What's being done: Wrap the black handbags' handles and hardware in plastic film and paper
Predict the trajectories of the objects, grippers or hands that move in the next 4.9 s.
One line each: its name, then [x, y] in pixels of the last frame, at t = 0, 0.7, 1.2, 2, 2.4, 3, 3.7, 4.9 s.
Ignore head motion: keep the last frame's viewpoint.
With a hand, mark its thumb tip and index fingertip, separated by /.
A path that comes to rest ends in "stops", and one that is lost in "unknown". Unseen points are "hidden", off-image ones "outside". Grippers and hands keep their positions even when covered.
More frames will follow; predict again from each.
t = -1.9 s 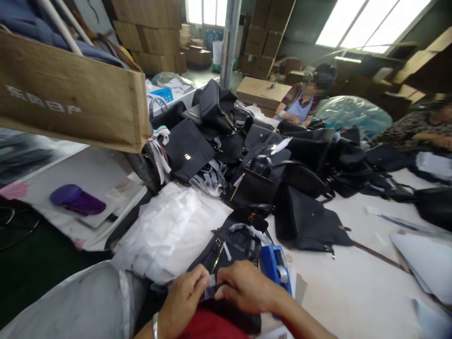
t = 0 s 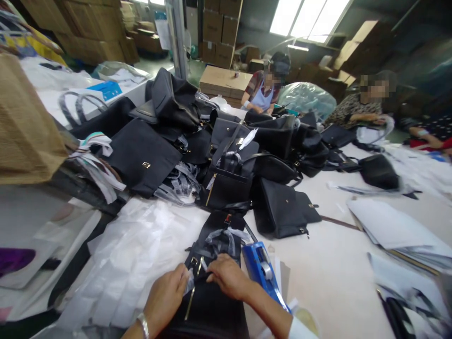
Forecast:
long clear plastic film strip: [189, 281] [208, 254] [206, 252] [214, 252] [211, 250] [221, 245] [219, 253] [187, 282]
left hand: [187, 272]/[188, 282] [206, 249]/[204, 255] [199, 256]/[202, 255] [210, 249]/[210, 253] [207, 248]/[206, 253] [215, 246]/[215, 249] [206, 262]/[216, 258] unknown
right hand: [205, 282]/[205, 279] [224, 248]/[217, 243] [220, 248]/[214, 242] [221, 255]/[215, 238] [223, 246]/[219, 244] [230, 244]/[224, 244] [223, 253]/[220, 252] [218, 256]/[214, 253]

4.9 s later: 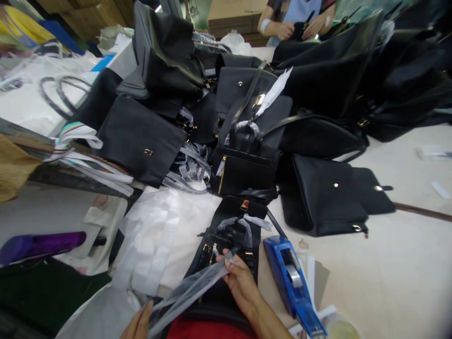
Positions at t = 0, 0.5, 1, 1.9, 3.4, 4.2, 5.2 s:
long clear plastic film strip: [192, 288] [192, 290] [212, 289] [208, 281] [215, 270] [217, 269] [215, 263]
right hand: [228, 262]/[225, 253] [228, 262]/[225, 254] [230, 262]/[227, 254] [222, 243]/[218, 242] [227, 233]/[225, 236] [240, 255]/[239, 259] [248, 245]/[239, 237]

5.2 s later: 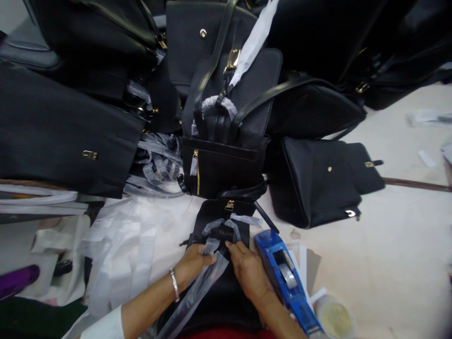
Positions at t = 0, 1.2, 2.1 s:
long clear plastic film strip: [198, 290] [205, 287] [207, 281]
left hand: [220, 258]/[218, 260] [229, 242]/[228, 247] [229, 248]/[226, 253]
right hand: [237, 253]/[226, 244] [242, 244]/[238, 246] [241, 245]/[237, 246]

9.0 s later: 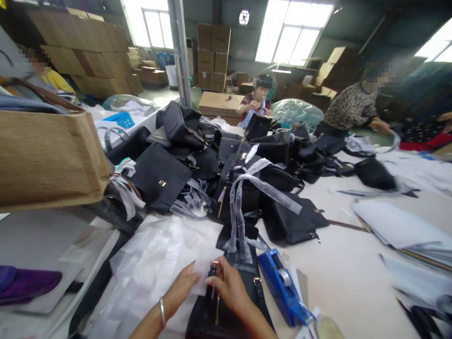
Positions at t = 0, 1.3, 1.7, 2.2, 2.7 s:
black handbag with gold zipper: [232, 297] [233, 290] [233, 292] [233, 287] [234, 287]
white wrapping paper piece: [205, 271] [217, 277] stops
left hand: [205, 273]/[211, 258] [214, 270]/[220, 263] [218, 268]/[221, 260] [218, 265]/[224, 265] [221, 267]/[226, 273]
right hand: [209, 281]/[213, 272] [219, 261]/[221, 262] [218, 261]/[223, 262] [228, 271]/[222, 266] [223, 264]/[225, 271]

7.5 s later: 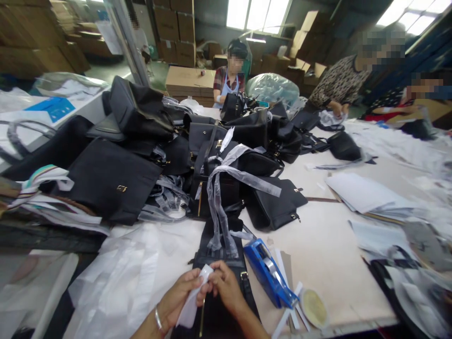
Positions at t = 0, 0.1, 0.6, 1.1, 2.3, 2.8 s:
white wrapping paper piece: [196, 295] [194, 294] [201, 279] [194, 292] [191, 284] [199, 289]
left hand: [206, 279]/[206, 280] [203, 277]/[206, 278] [208, 276]/[205, 278] [190, 282]/[201, 292] [201, 281]/[202, 289] [207, 288]/[205, 291]
right hand: [210, 273]/[210, 272] [208, 272]/[206, 274] [205, 272]/[205, 268] [206, 274]/[207, 274] [210, 308]/[209, 288] [296, 296]/[291, 291]

